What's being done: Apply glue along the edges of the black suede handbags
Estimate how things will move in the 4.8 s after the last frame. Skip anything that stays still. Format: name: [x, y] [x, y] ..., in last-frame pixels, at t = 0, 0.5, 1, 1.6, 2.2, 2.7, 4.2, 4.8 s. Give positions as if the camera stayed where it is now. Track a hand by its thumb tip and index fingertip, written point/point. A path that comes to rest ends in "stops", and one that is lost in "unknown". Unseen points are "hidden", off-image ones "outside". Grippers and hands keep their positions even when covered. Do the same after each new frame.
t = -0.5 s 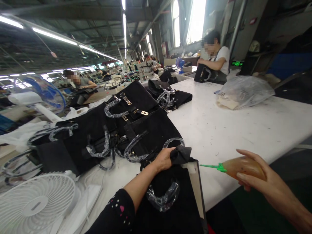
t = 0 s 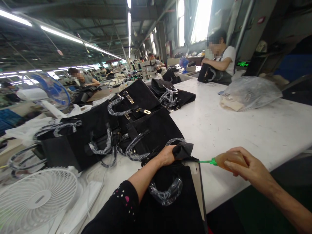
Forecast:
amber glue bottle with green nozzle: [230, 161] [230, 160] [230, 160] [233, 170] [235, 180] [237, 179] [238, 197] [245, 200]
right hand: [224, 160]/[227, 156] [224, 158]/[227, 157] [224, 156]/[227, 157] [225, 164]/[226, 163] [231, 177]/[231, 173] [232, 177]/[232, 172] [236, 205]/[232, 192] [242, 201]/[242, 190]

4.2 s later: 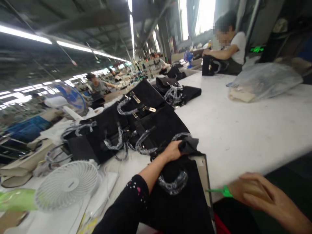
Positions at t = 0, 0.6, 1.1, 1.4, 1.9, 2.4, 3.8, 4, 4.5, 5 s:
amber glue bottle with green nozzle: [248, 190] [255, 193] [260, 209] [261, 214] [258, 205] [260, 212] [248, 179] [249, 175] [250, 179] [253, 188]
black suede handbag: [179, 192] [180, 197] [180, 198] [180, 198] [180, 197] [180, 198] [183, 172] stops
dark gray cloth: [189, 145] [188, 147] [189, 147] [189, 147] [188, 146] [189, 147] [192, 147] [193, 147] [193, 153] [192, 156]
left hand: [193, 157]/[189, 151] [191, 155]/[189, 150] [193, 156]/[190, 150] [191, 155]/[189, 150] [193, 155]/[189, 151] [192, 154]/[188, 150] [188, 150]/[185, 152] [187, 151]/[185, 152] [185, 155]/[187, 156] [185, 156]/[186, 157]
right hand: [245, 198]/[242, 186] [250, 194]/[252, 184] [253, 205]/[250, 194] [256, 211]/[251, 200] [253, 208]/[250, 196] [254, 210]/[251, 198] [243, 177]/[244, 172] [243, 174]/[246, 168] [244, 176]/[244, 172] [245, 183]/[244, 179]

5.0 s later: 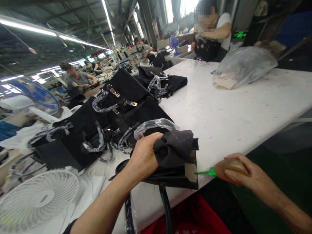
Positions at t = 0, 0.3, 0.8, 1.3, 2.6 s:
amber glue bottle with green nozzle: [230, 169] [229, 173] [231, 174] [230, 169] [232, 184]
black suede handbag: [166, 168] [165, 169] [165, 176] [163, 184] hidden
dark gray cloth: [174, 148] [174, 151] [171, 160] [167, 168] hidden
left hand: [166, 150]/[168, 150] [165, 152]/[167, 152] [163, 158]/[172, 153] [164, 164]/[167, 160] unknown
right hand: [223, 166]/[223, 161] [224, 170]/[223, 165] [225, 170]/[224, 165] [226, 169]/[228, 163] [227, 181]/[225, 173]

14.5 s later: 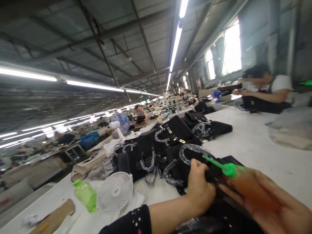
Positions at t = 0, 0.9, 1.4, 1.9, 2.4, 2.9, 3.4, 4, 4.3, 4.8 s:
black suede handbag: [219, 198] [222, 196] [218, 196] [220, 228] outside outside outside outside outside outside
dark gray cloth: [213, 174] [209, 166] [222, 168] [249, 187] [247, 205] stops
left hand: [214, 186]/[214, 179] [217, 176]/[202, 164] [205, 167]/[213, 169] [232, 182]/[239, 185] [231, 197]/[238, 203] [231, 197]/[240, 203] [232, 198]/[240, 204] [233, 199]/[240, 205] [234, 199]/[240, 205] [236, 200]/[240, 205]

